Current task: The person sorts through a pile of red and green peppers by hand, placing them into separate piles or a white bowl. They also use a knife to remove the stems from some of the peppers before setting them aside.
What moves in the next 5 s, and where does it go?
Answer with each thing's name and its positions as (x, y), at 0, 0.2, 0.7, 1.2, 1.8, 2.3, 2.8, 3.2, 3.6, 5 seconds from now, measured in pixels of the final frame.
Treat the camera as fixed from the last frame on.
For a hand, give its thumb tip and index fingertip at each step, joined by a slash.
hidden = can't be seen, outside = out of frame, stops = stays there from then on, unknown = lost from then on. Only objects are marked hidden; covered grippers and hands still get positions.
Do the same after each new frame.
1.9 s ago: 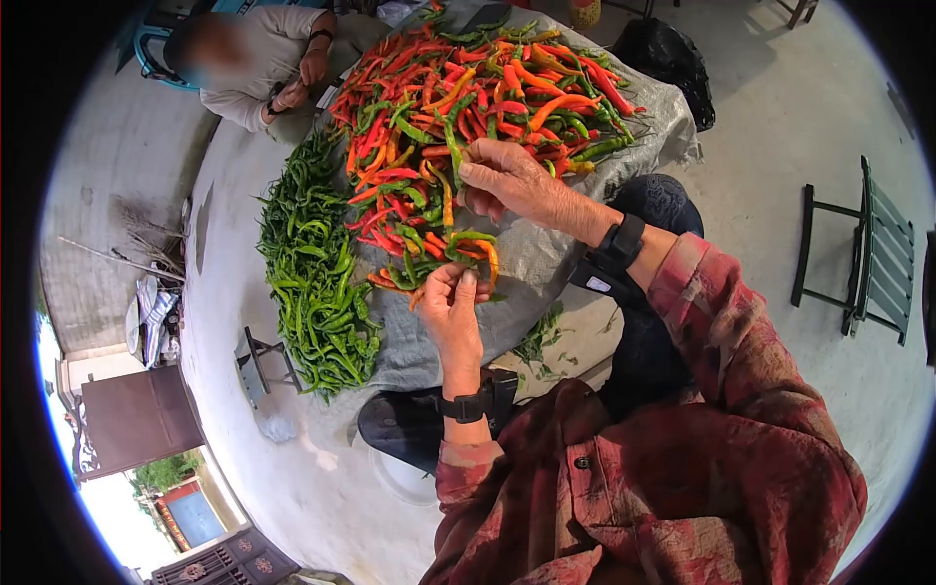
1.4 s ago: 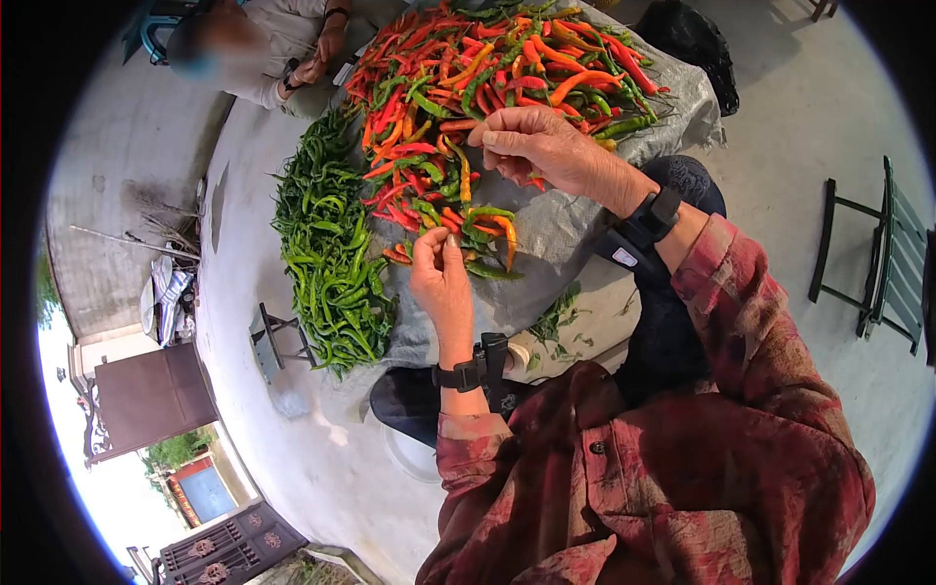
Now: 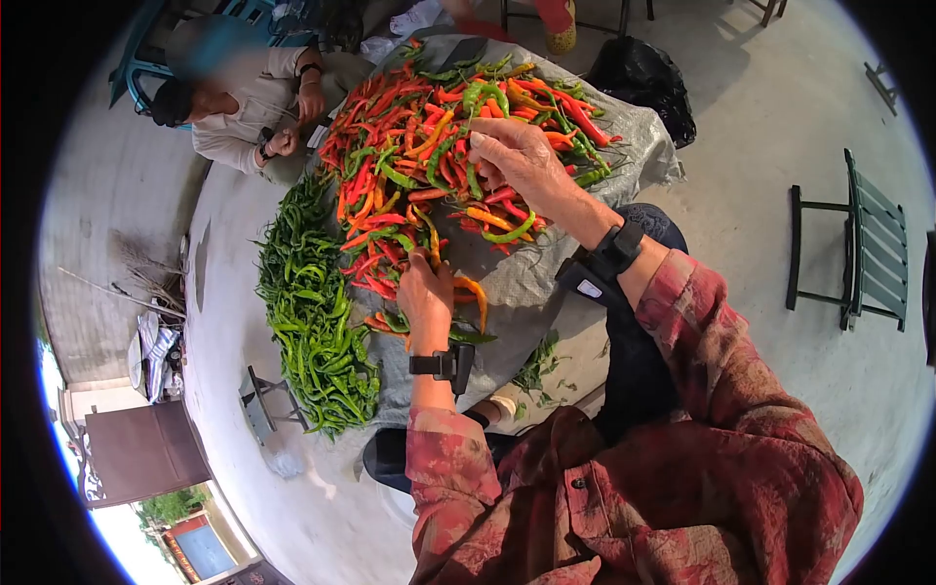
yellow-green pepper: (431, 237) (429, 238) (437, 232) (470, 134) (463, 153) stops
long curved orange pepper: (477, 292) (477, 292) (477, 292) (472, 290) (483, 298) (500, 296) (529, 271) (514, 170) (516, 135) hidden
red-orange pepper: hidden hidden hidden (441, 310) (441, 310) (441, 310) (441, 310) (471, 305) (461, 320) (478, 313)
left hand: (440, 262)/(424, 254) (435, 263)/(422, 258) (458, 291)/(449, 279) (485, 310)/(469, 301) (494, 320)/(483, 312) (422, 283)/(418, 279) (419, 273)/(420, 275) (417, 287)/(418, 287) (418, 291)/(416, 282) (426, 295)/(424, 288)
right hand: (476, 140)/(467, 145) (455, 200)/(450, 197) (440, 272)/(460, 276) (468, 142)/(459, 160) (453, 294)/(461, 279) (468, 298)/(460, 286) (499, 282)/(485, 273) (500, 146)/(497, 133) (487, 193)/(470, 171) (486, 146)/(483, 134)

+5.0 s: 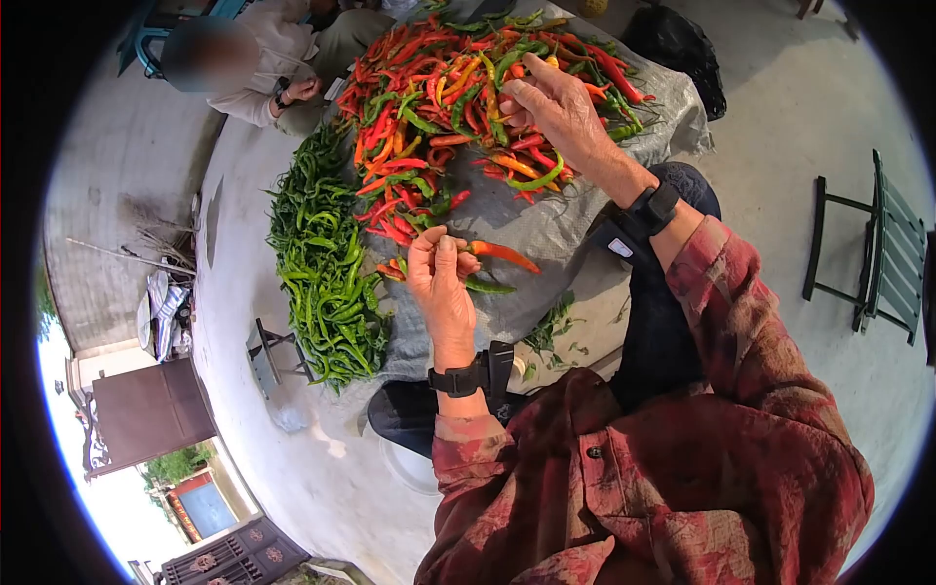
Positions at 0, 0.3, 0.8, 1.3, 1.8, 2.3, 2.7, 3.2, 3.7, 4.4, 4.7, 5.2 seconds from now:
red-orange pepper: (503, 253) (489, 250) (498, 196) (493, 204) (524, 233) (511, 173) (498, 116) (515, 101) stops
short green pepper: hidden (441, 199) (443, 194) (421, 212) (483, 48) hidden hidden hidden hidden hidden hidden hidden
tapered green pepper: (487, 285) (487, 285) (487, 285) (487, 285) (487, 285) (487, 285) (487, 285) (487, 285) (487, 285) (414, 275) (406, 278) (391, 283)
left hand: (445, 238)/(443, 231) (425, 224)/(427, 215) (450, 215)/(437, 207) (417, 217)/(423, 210) (489, 60)/(475, 58) (437, 126)/(439, 136) (490, 145)/(481, 141) (478, 137)/(470, 129) (452, 291)/(449, 279) (426, 277)/(426, 271) (396, 280)/(402, 275) (381, 291)/(385, 278)
right hand: (518, 86)/(515, 76) (475, 247)/(471, 229) (484, 184)/(494, 184) (475, 185)/(480, 190) (495, 227)/(498, 221) (500, 164)/(507, 163) (506, 144)/(523, 152) (515, 196)/(529, 195) (499, 233)/(516, 237) (466, 241)/(468, 240) (467, 271)/(447, 260) (485, 225)/(487, 220)

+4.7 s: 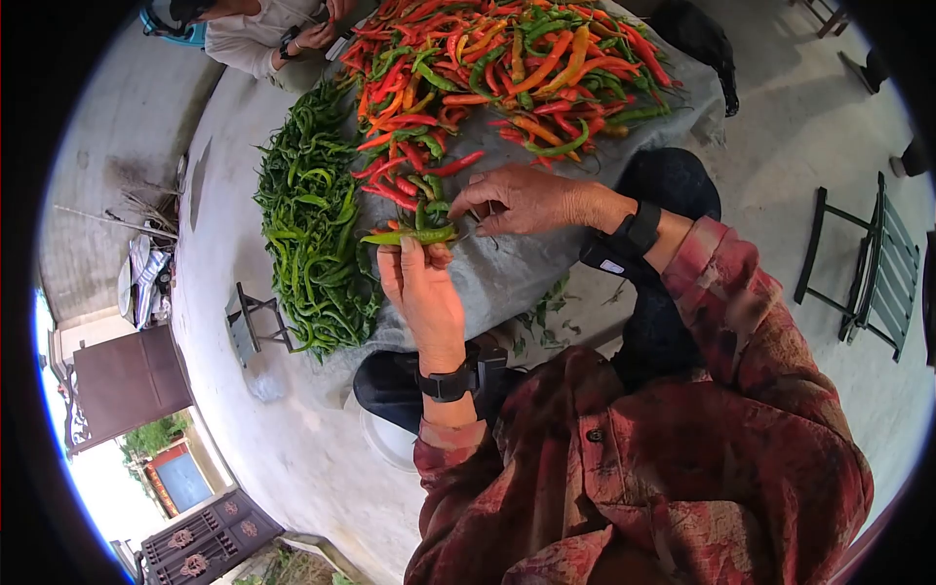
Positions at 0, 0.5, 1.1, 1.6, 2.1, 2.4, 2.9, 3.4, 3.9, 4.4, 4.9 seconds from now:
small red pepper: hidden (484, 221) (503, 253) (478, 246) (451, 239) (447, 218) hidden hidden hidden hidden hidden
slender light green pepper: hidden hidden (452, 258) (451, 259) (441, 260) (439, 232) hidden hidden hidden hidden hidden
left hand: (404, 237)/(410, 232) (389, 247)/(393, 234) (484, 256)/(470, 257) (483, 259)/(476, 250) (462, 258)/(453, 238) (461, 230)/(461, 216) (502, 167)/(496, 159) (432, 272)/(436, 252) (382, 311)/(400, 290) (389, 316)/(403, 300) (401, 313)/(408, 304)
right hand: (481, 234)/(458, 221) (498, 189)/(500, 183) (493, 230)/(506, 221) (496, 225)/(498, 218) (489, 261)/(498, 260) (501, 250)/(511, 247) (571, 236)/(573, 247) (576, 236)/(566, 241) (566, 258)/(563, 259) (549, 272)/(548, 275) (547, 278)/(547, 279)

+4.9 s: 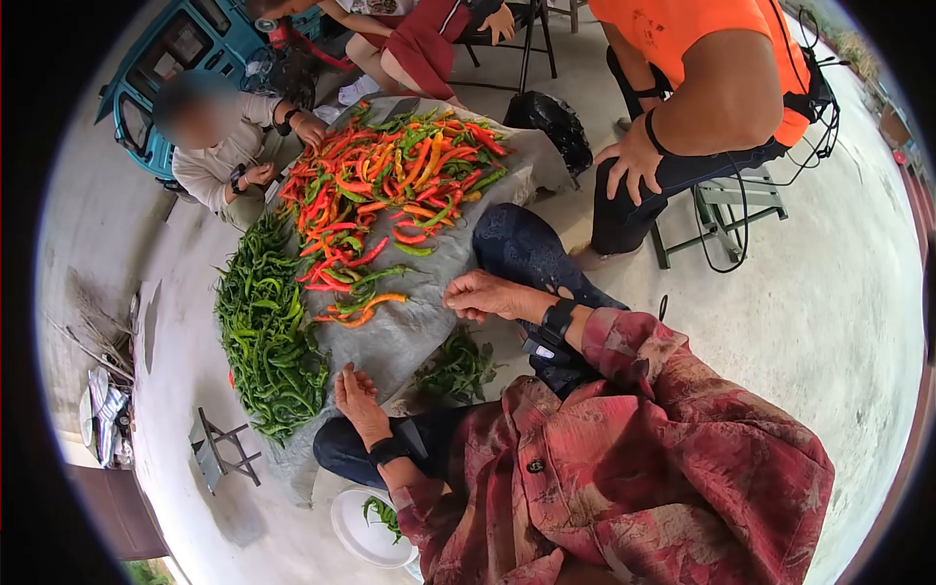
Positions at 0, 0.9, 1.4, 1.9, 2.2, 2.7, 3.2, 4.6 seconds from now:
curved yellow-orange pepper: (386, 298) (386, 298) (386, 298) (383, 298) (375, 301) (379, 289) (383, 276) hidden
orange pepper: (357, 320) (357, 320) (357, 320) (357, 320) (357, 320) (357, 320) (357, 320) (336, 323)
long green pepper: hidden hidden hidden (379, 276) (379, 276) (379, 276) hidden (385, 230)
left hand: (345, 369)/(350, 364) (344, 371)/(348, 367) (344, 376)/(351, 372) (353, 298)/(358, 294) (338, 300)/(345, 297) (354, 309)/(352, 307) (381, 322)/(361, 297) (333, 312)/(338, 304)
right hand: (445, 304)/(448, 309) (450, 271)/(451, 280) (447, 286)/(448, 293) (444, 297)/(448, 305) (403, 300)/(404, 290) (407, 287)/(409, 276) (399, 259)/(414, 277) (388, 247)/(369, 222)

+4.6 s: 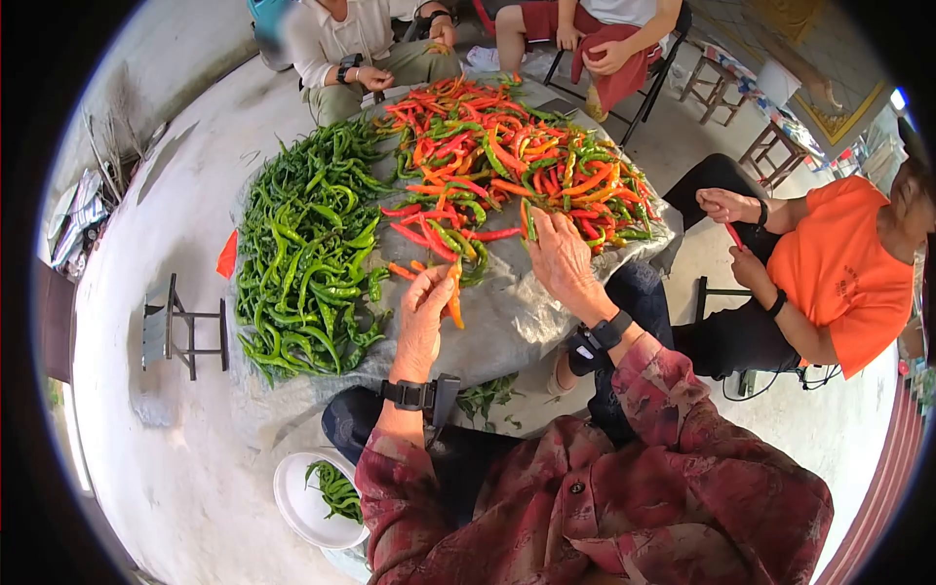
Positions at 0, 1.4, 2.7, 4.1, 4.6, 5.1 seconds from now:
orange pepper: (453, 295) (517, 296) hidden hidden hidden hidden
long green pepper: (528, 222) (524, 241) (524, 241) (524, 241) (524, 241) hidden
curved light green pepper: hidden (449, 279) (449, 279) (493, 285) (490, 311) (532, 247)
slender orange-red pepper: hidden (435, 276) (435, 276) (435, 276) (435, 276) (487, 292)
left hand: (449, 280)/(454, 272) (482, 295)/(487, 289) (416, 282)/(412, 268) (489, 297)/(484, 295) (496, 310)/(492, 309) (463, 299)/(469, 280)
right hand: (538, 246)/(536, 210) (545, 305)/(533, 328) (464, 297)/(473, 286) (516, 307)/(519, 296) (519, 326)/(520, 319) (551, 276)/(545, 276)

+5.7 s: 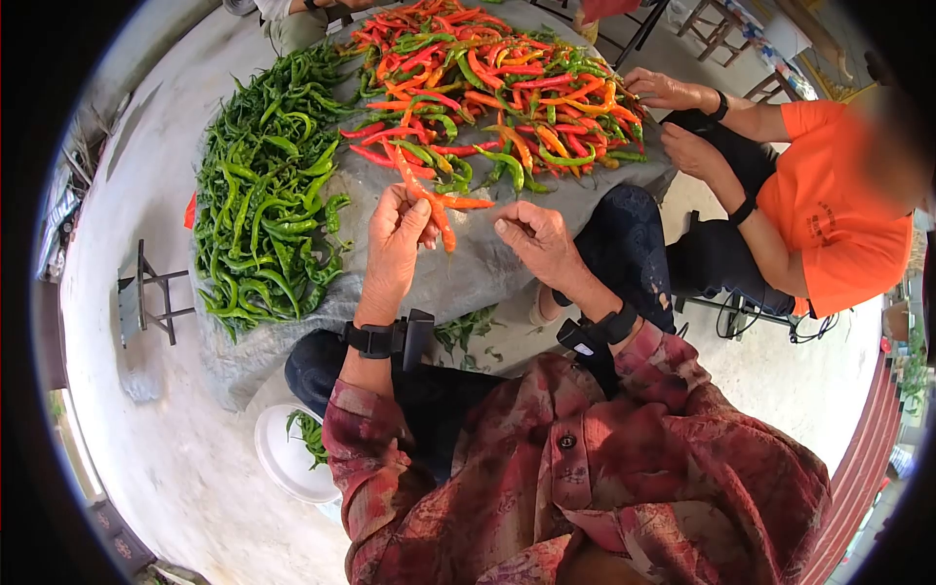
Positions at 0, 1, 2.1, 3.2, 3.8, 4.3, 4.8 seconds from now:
slender orange-red pepper: (424, 202) (530, 144) hidden hidden hidden hidden hidden
tapered orange pepper: (465, 202) (463, 209) (509, 204) (517, 149) hidden hidden hidden
bent green pepper: hidden hidden hidden hidden (465, 176) (464, 236) (524, 191)
left hand: (425, 203)/(427, 200) (438, 206)/(436, 185) (486, 241)/(484, 223) (456, 207)/(443, 197) (466, 221)/(466, 209) (474, 236)/(472, 220) (413, 194)/(394, 164)
right hand: (497, 224)/(498, 226) (543, 173)/(554, 176) (497, 219)/(502, 223) (522, 195)/(529, 203) (525, 213)/(526, 201) (481, 232)/(475, 175) (501, 205)/(504, 179)

